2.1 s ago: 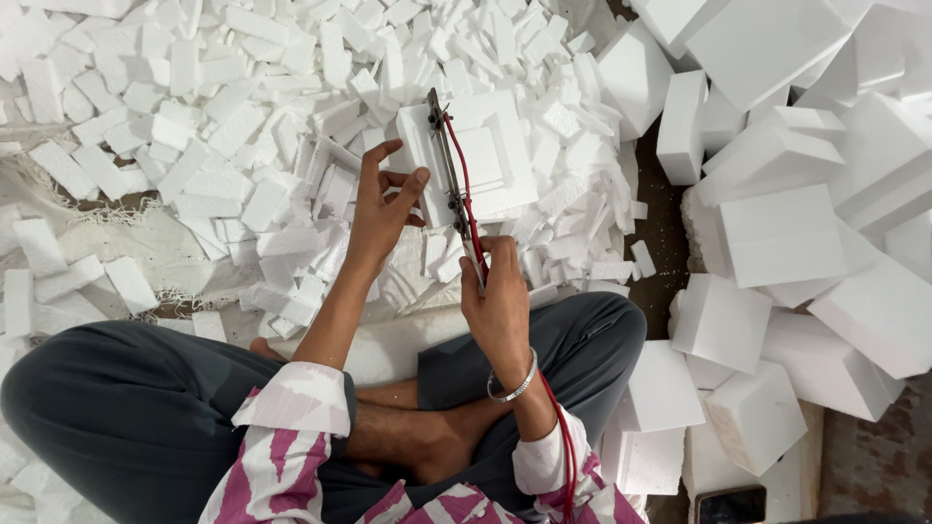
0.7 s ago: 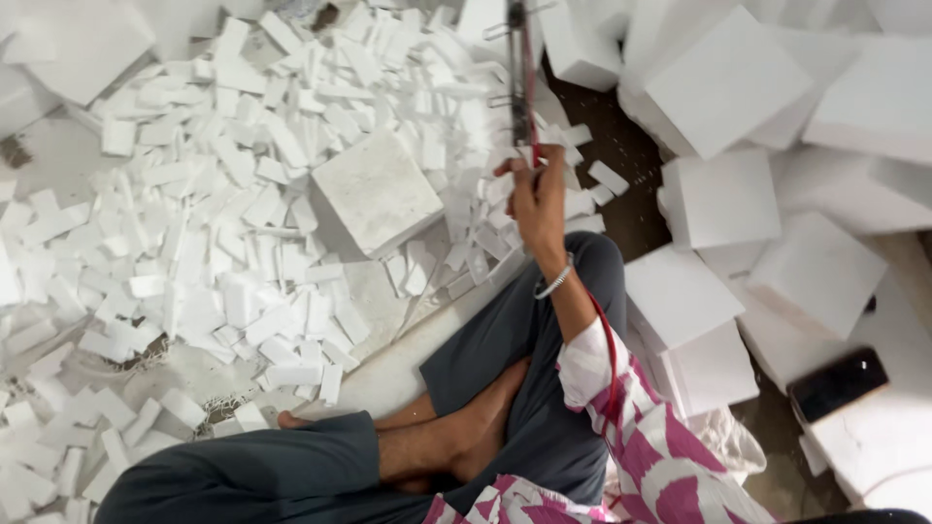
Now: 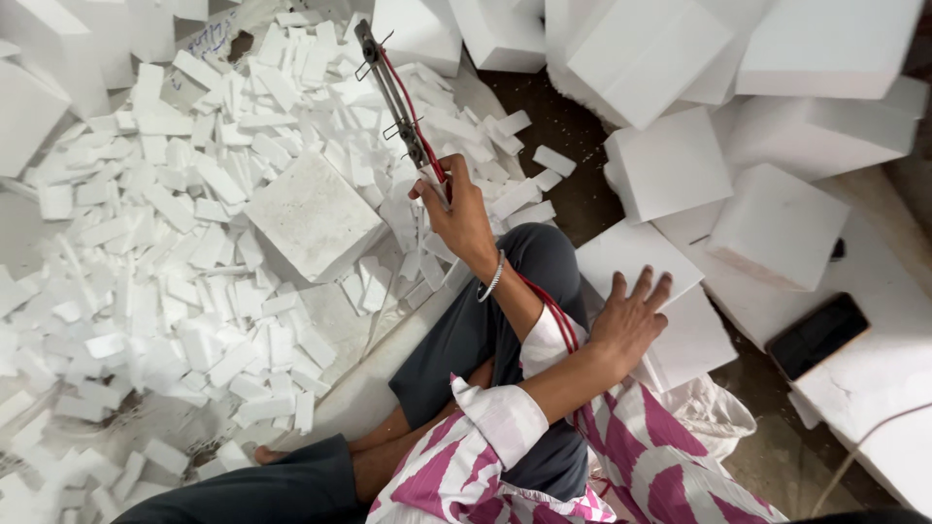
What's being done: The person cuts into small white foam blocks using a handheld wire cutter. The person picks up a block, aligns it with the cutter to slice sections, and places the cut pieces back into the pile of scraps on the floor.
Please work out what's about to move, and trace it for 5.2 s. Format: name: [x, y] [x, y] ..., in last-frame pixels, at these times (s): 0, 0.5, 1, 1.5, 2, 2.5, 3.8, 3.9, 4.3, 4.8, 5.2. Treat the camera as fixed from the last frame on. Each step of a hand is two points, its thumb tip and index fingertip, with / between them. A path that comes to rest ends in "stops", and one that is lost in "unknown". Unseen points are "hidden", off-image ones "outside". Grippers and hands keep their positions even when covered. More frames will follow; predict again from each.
handheld wire cutter with red cable: [398, 109] [391, 105] [350, 100] [287, 140] [256, 186] [261, 202] [218, 244] [218, 247] [216, 249] [241, 133] [371, 81]
square white foam block: [636, 265] [635, 248] [223, 226] [247, 212] [246, 214] [247, 215] [250, 210] [251, 210] [252, 211] [277, 229] [274, 226]
left hand: [643, 331]/[664, 317] [633, 288]/[650, 251] [188, 294]/[172, 272] [228, 265]/[211, 253] [233, 264]/[212, 249] [234, 262]/[213, 249] [237, 263]/[221, 252] [237, 262]/[220, 252] [240, 262]/[218, 252] [237, 266]/[227, 245] [210, 269]/[191, 253]
right hand: [418, 183]/[431, 173] [409, 185]/[424, 170] [371, 181]/[389, 172] [333, 224]/[346, 212] [308, 257]/[319, 236] [309, 263]/[316, 243] [272, 304]/[274, 280] [273, 305]/[274, 283] [271, 305]/[274, 287] [305, 237]/[308, 217] [387, 180]/[400, 164]

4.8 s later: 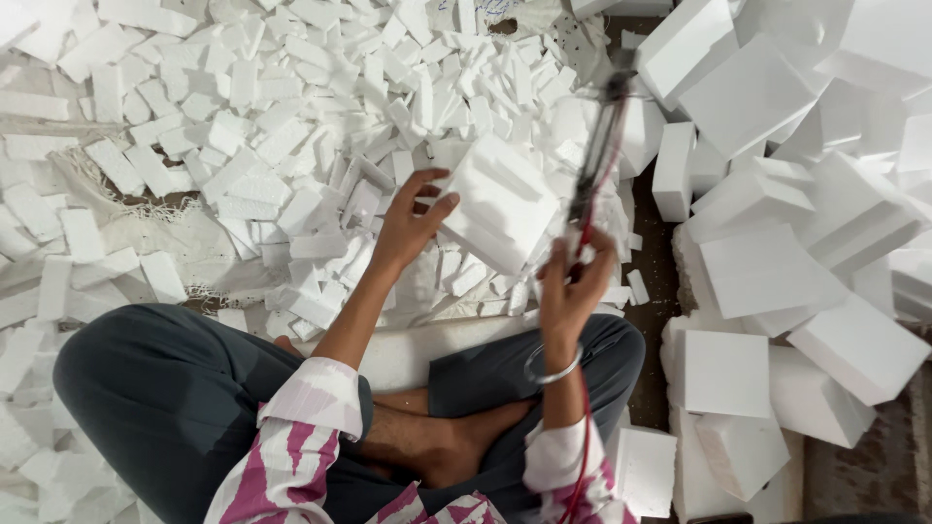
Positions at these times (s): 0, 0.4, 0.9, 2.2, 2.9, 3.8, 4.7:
handheld wire cutter with red cable: [601, 148] [670, 186] [630, 161] [661, 172] [612, 167] [524, 183] [496, 190]
square white foam block: [495, 201] [492, 195] [478, 186] [477, 182] stops
left hand: [458, 204]/[442, 175] [442, 189]/[406, 154] [447, 202]/[404, 153] [442, 194]/[416, 165] [444, 193]/[418, 165] stops
right hand: [559, 241]/[573, 231] [612, 244]/[628, 242] [590, 239]/[604, 232] [608, 244]/[622, 240] [577, 246]/[589, 239] [524, 258]/[539, 244] [489, 264]/[506, 253]

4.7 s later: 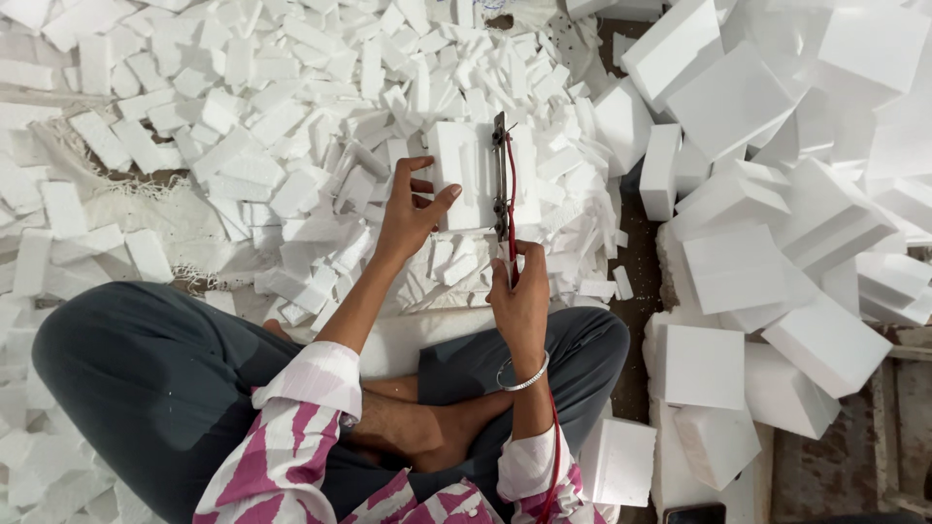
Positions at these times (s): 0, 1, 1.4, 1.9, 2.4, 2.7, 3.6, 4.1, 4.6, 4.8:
handheld wire cutter with red cable: [502, 186] [474, 185] [496, 170] [626, 182] [621, 191] [624, 203] [611, 183] [628, 172] [607, 167] [602, 160]
square white foam block: [485, 175] [488, 173] [485, 172] [446, 217] hidden hidden hidden hidden hidden hidden
square white foam block: [734, 268] [734, 268] [734, 268] [734, 268] [734, 268] [734, 268] [714, 345] [540, 197] [474, 172] [475, 171]
left hand: [456, 189]/[430, 160] [457, 184]/[430, 157] [457, 187]/[428, 159] [411, 207]/[407, 164] [470, 423]/[502, 397] [552, 284]/[566, 259] [705, 341]/[688, 298] [516, 205]/[491, 156] [442, 186]/[418, 160] [444, 183]/[420, 158]
right hand: [494, 259]/[510, 249] [469, 257]/[485, 249] [484, 260]/[499, 248] [586, 231]/[595, 233] [580, 247]/[587, 246] [585, 251]/[590, 251] [572, 240]/[588, 240] [587, 237]/[595, 228] [574, 224]/[578, 230] [575, 234]/[581, 234]

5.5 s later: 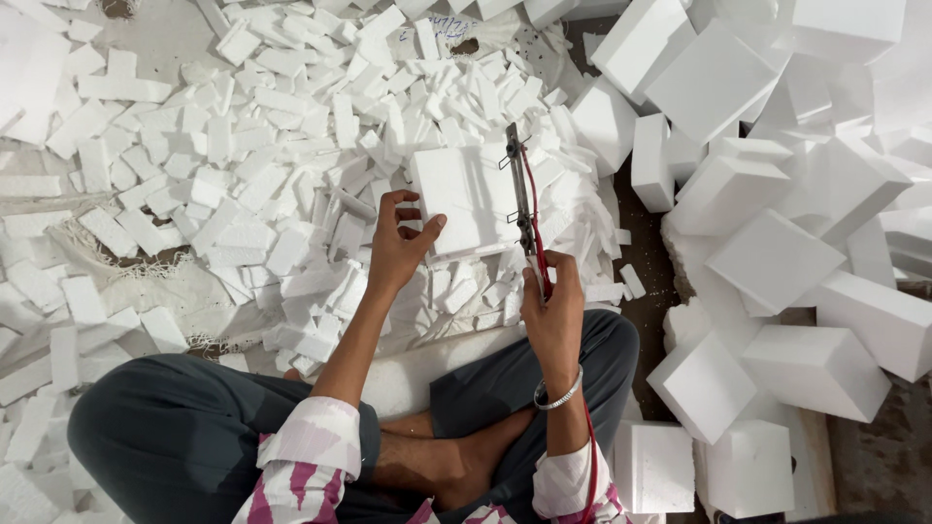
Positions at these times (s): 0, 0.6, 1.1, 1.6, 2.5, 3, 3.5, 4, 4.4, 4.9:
handheld wire cutter with red cable: [521, 196] [511, 200] [492, 205] [475, 206] [473, 198] [620, 171] [622, 159] [627, 160] [516, 188] [494, 197]
square white foam block: [466, 199] [468, 195] [477, 196] [478, 193] [479, 190] [475, 209] [447, 191] [458, 209] [447, 196] [448, 196]
left hand: [443, 219]/[415, 198] [447, 216]/[418, 196] [451, 217]/[422, 195] [452, 213]/[422, 195] [452, 210]/[425, 192] [422, 208]/[400, 183] [406, 199]/[363, 176] [421, 220]/[383, 182] [416, 210]/[389, 179] [418, 209]/[391, 179]
right hand: [527, 268]/[541, 257] [512, 267]/[527, 262] [495, 272]/[509, 268] [480, 275]/[495, 268] [479, 278]/[490, 270] [582, 232]/[592, 234] [585, 228]/[595, 232] [586, 231]/[597, 232] [527, 265]/[533, 256] [507, 263]/[521, 253]

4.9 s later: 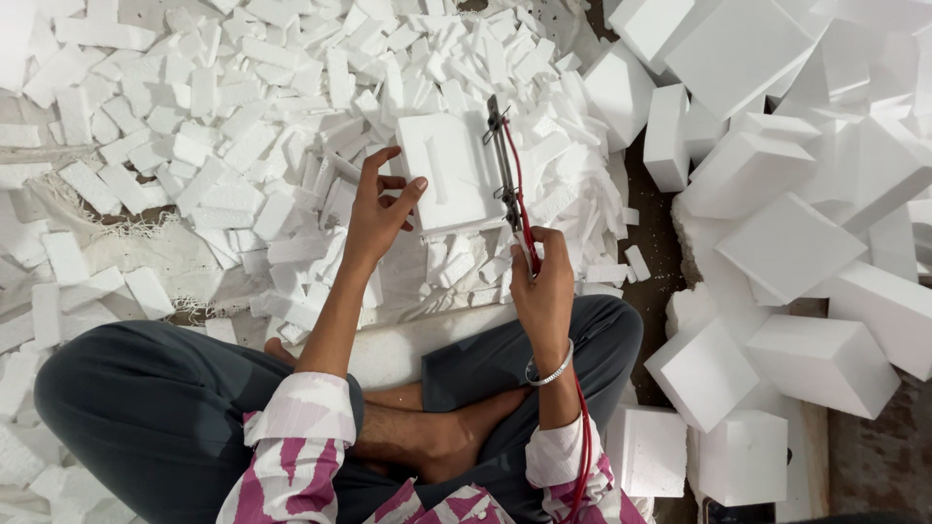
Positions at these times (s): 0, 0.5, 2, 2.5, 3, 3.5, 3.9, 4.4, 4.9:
handheld wire cutter with red cable: [507, 175] [492, 175] [439, 178] [582, 136] [641, 187] [656, 169] [647, 174] [646, 169] [652, 162]
square white foam block: [457, 170] [459, 170] [463, 165] [449, 170] [147, 297] hidden hidden hidden hidden
square white foam block: [746, 175] [746, 175] [746, 175] [746, 175] [746, 175] [746, 175] [746, 175] [746, 175] [800, 255]
left hand: [424, 183]/[397, 149] [429, 188]/[400, 149] [429, 185]/[399, 147] [412, 183]/[389, 146] [461, 358]/[468, 312] [549, 518]/[578, 411] [611, 277]/[626, 249] [750, 249]/[769, 214] [754, 276]/[747, 242]
right hand: [515, 246]/[531, 236] [498, 248]/[514, 239] [450, 254]/[465, 241] [554, 226]/[562, 227] [613, 248]/[619, 247] [625, 228]/[633, 232] [612, 232]/[623, 230] [606, 223]/[617, 227] [614, 217]/[623, 212]

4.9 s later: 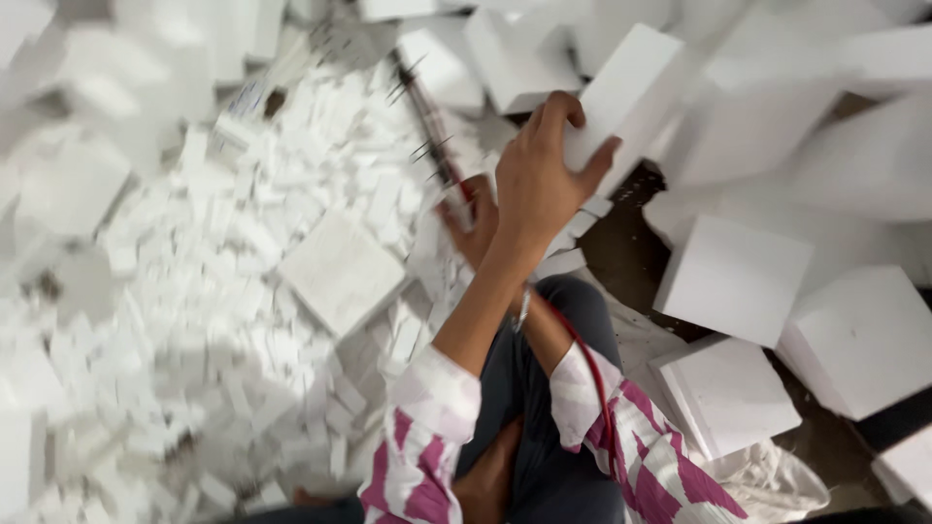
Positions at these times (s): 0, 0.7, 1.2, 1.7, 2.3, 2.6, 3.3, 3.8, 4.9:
handheld wire cutter with red cable: [428, 124] [365, 159] [297, 243] [292, 266] [294, 273] [287, 285] [271, 300] [266, 307] [379, 144]
square white foam block: [623, 96] [307, 276] [319, 263] [320, 260] [325, 252] [326, 250] [327, 245] [332, 244] [322, 275]
left hand: [606, 152]/[565, 125] [268, 335]/[269, 337] [279, 324]/[252, 309] [282, 318]/[251, 304] [269, 323]/[265, 297] [270, 323]/[268, 297] [270, 323]/[269, 296] [280, 316]/[270, 294] [247, 338]/[243, 313]
right hand: [436, 204]/[452, 184] [399, 237]/[414, 231] [352, 317]/[359, 296] [343, 325]/[350, 307] [342, 330]/[349, 318] [333, 339]/[343, 327] [321, 357]/[331, 340] [318, 361]/[324, 346] [414, 237]/[423, 222]

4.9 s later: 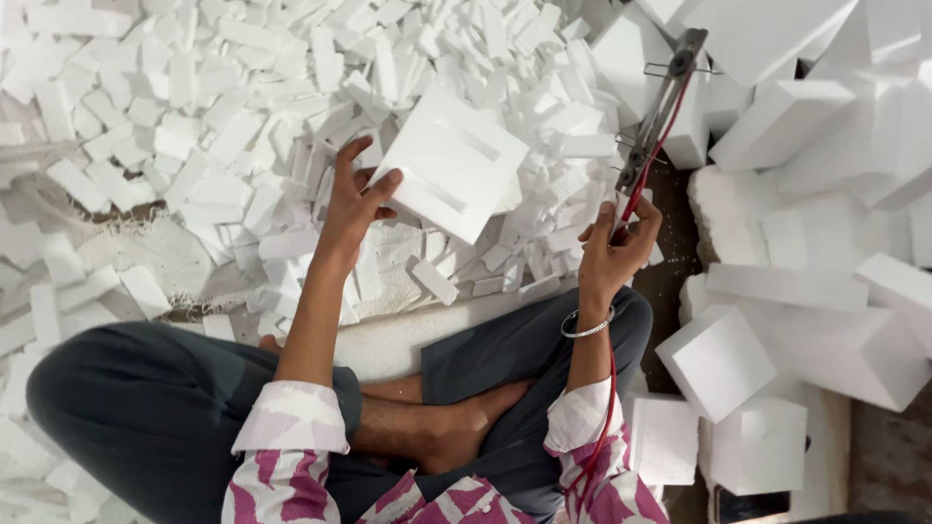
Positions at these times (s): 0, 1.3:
handheld wire cutter with red cable: [661, 119] [617, 118]
square white foam block: [450, 163] [428, 149]
right hand: [608, 204]/[624, 200] [574, 204]/[588, 202]

